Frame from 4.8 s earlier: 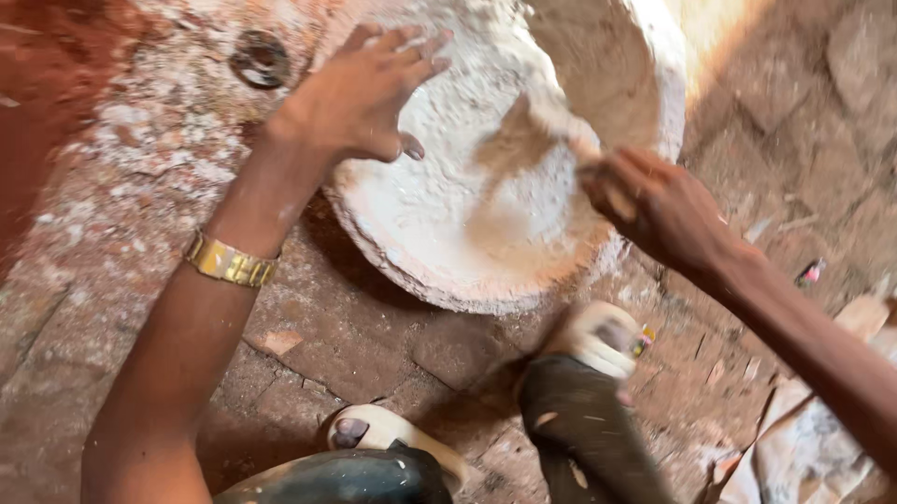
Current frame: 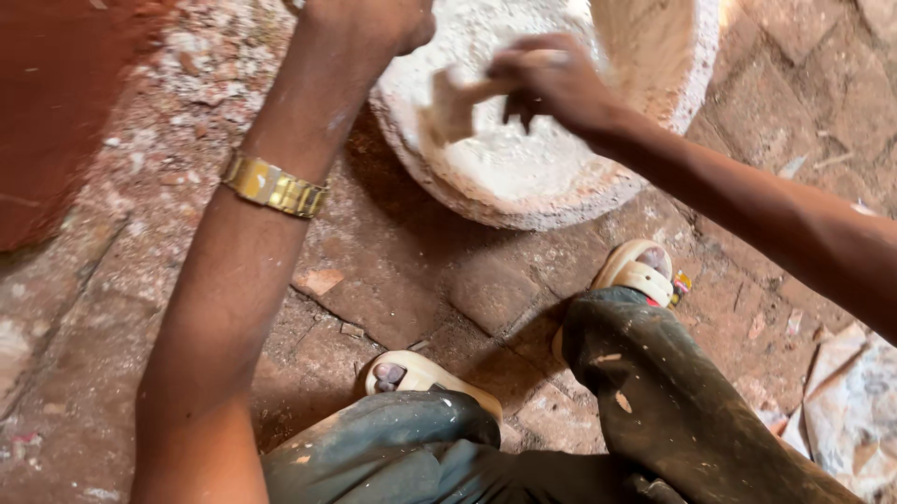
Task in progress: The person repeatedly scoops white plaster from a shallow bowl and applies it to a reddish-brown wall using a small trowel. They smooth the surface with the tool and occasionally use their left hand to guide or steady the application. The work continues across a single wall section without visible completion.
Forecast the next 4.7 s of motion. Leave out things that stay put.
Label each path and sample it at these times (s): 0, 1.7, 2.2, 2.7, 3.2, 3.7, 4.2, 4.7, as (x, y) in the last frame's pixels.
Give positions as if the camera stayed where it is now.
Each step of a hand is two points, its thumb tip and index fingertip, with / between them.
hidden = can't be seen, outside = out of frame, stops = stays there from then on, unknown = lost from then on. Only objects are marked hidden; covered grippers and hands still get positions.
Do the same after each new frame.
plaster-coated wooden-handled brush: (479, 92) (501, 127) (512, 90) outside hidden hidden hidden outside
right hand: (502, 65)/(493, 84) (547, 115)/(527, 131) (560, 98)/(548, 105) outside unknown

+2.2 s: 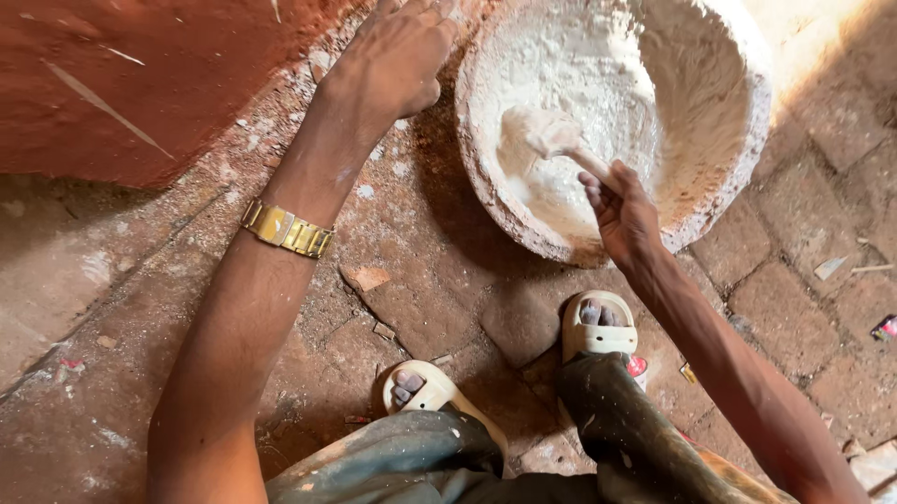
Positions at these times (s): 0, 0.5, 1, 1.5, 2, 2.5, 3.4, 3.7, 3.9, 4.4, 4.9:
plaster-coated wooden-handled brush: (575, 151) outside hidden outside hidden outside outside outside hidden hidden hidden
right hand: (618, 165)/(606, 170) outside unknown

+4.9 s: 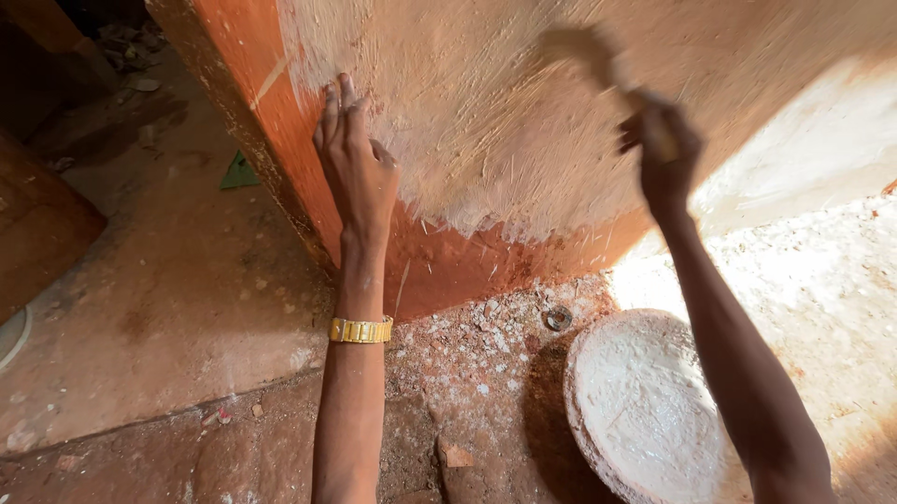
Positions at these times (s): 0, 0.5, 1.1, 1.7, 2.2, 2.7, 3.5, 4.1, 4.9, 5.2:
plaster-coated wooden-handled brush: (618, 84) (543, 136) (586, 99) (509, 135) (524, 116) outside (535, 118) (600, 63) (661, 69) (562, 105)
left hand: (362, 134)/(366, 86) (372, 139)/(367, 72) (369, 135)/(371, 68) (357, 138)/(351, 51) (359, 124)/(319, 35) (398, 119)/(345, 25) (361, 134)/(339, 70) (371, 129)/(343, 60) (371, 139)/(365, 67) (372, 138)/(360, 62)
right hand: (641, 101)/(632, 86) (545, 170)/(543, 160) (596, 125)/(596, 101) (507, 160)/(506, 158) (541, 142)/(531, 120) outside (545, 148)/(541, 128) (590, 93)/(593, 76) (660, 100)/(660, 77) (563, 136)/(557, 128)

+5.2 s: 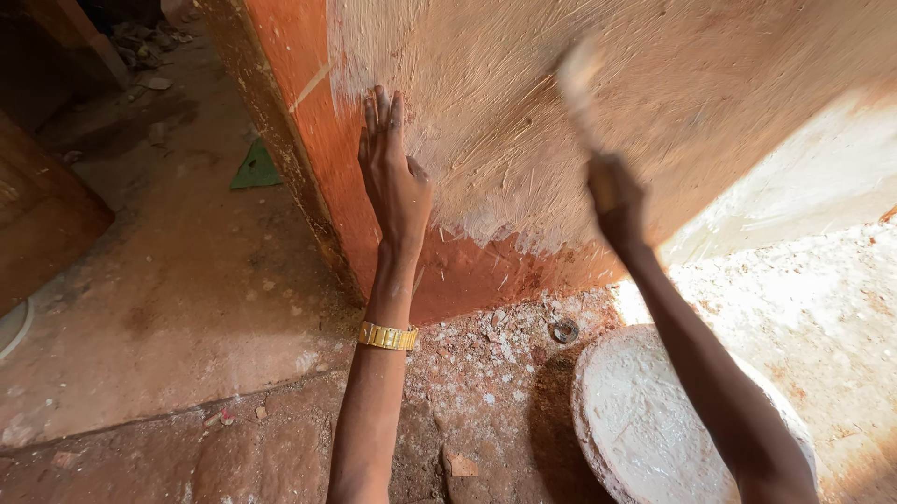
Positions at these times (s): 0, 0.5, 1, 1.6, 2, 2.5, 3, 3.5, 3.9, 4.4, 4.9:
plaster-coated wooden-handled brush: (584, 123) (556, 168) (674, 78) (570, 169) (731, 93) (494, 237) (621, 150) (546, 160) (537, 175) (741, 15) (457, 133)
left hand: (398, 147)/(394, 73) (399, 147)/(395, 71) (403, 143)/(400, 69) (424, 149)/(433, 88) (440, 157)/(455, 95) (390, 152)/(402, 68) (402, 154)/(416, 68) (377, 134)/(363, 55) (377, 116)/(353, 51) (435, 113)/(406, 35) (335, 132)/(311, 66)
right hand: (584, 153)/(579, 145) (559, 195)/(552, 182) (670, 117)/(669, 94) (576, 196)/(568, 191) (725, 115)/(729, 96) (502, 266)/(495, 255) (621, 180)/(624, 164) (542, 193)/(536, 177) (550, 202)/(540, 196) (717, 34)/(712, 11) (482, 176)/(478, 165)

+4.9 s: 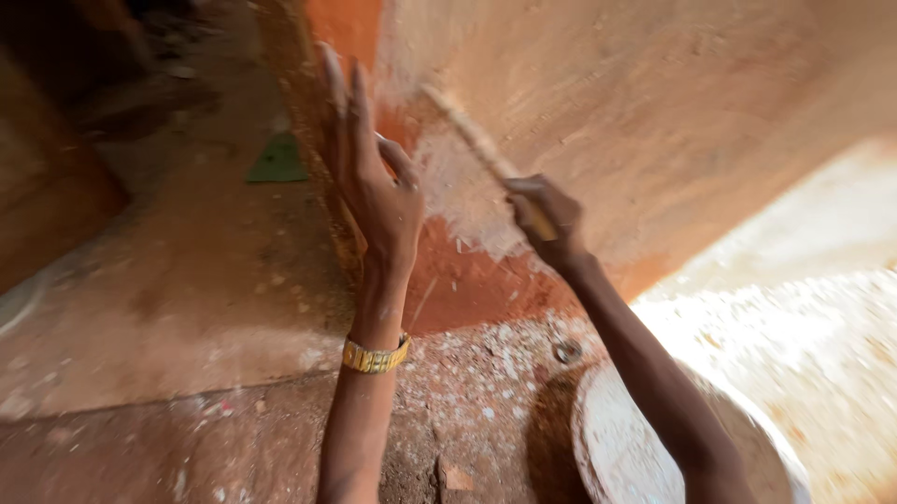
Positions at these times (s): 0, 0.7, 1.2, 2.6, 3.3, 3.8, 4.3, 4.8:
plaster-coated wooden-handled brush: (485, 151) (682, 71) (496, 147) (775, 114) (647, 128) (691, 134) (626, 117) (800, 114)
left hand: (369, 140)/(358, 77) (364, 85)/(332, 3) (387, 113)/(361, 33) (442, 121)/(435, 57) (484, 115)/(508, 59) (535, 158)/(540, 81) (547, 143)/(591, 68) (548, 165)/(561, 98)
right hand: (505, 195)/(502, 183) (682, 113)/(691, 88) (513, 182)/(511, 152) (756, 130)/(789, 104) (658, 163)/(660, 136) (689, 157)/(702, 134) (647, 147)/(635, 134) (797, 134)/(829, 109)

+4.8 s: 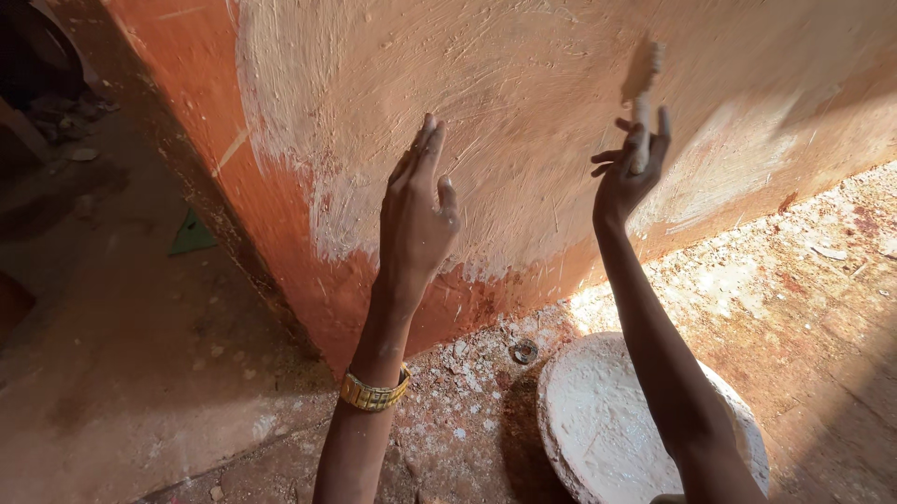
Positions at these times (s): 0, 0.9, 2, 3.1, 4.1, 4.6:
plaster-coated wooden-handled brush: (642, 98) (634, 132) (611, 113) (655, 115) (653, 118) (458, 194)
left hand: (441, 184)/(435, 120) (422, 172)/(409, 105) (413, 170)/(385, 102) (403, 187)/(390, 118) (369, 159)/(355, 109) (370, 151)/(333, 101)
right hand: (643, 116)/(664, 89) (656, 129)/(646, 115) (654, 114)/(632, 104) (659, 120)/(657, 111) (655, 127)/(653, 117) (464, 226)/(462, 219)

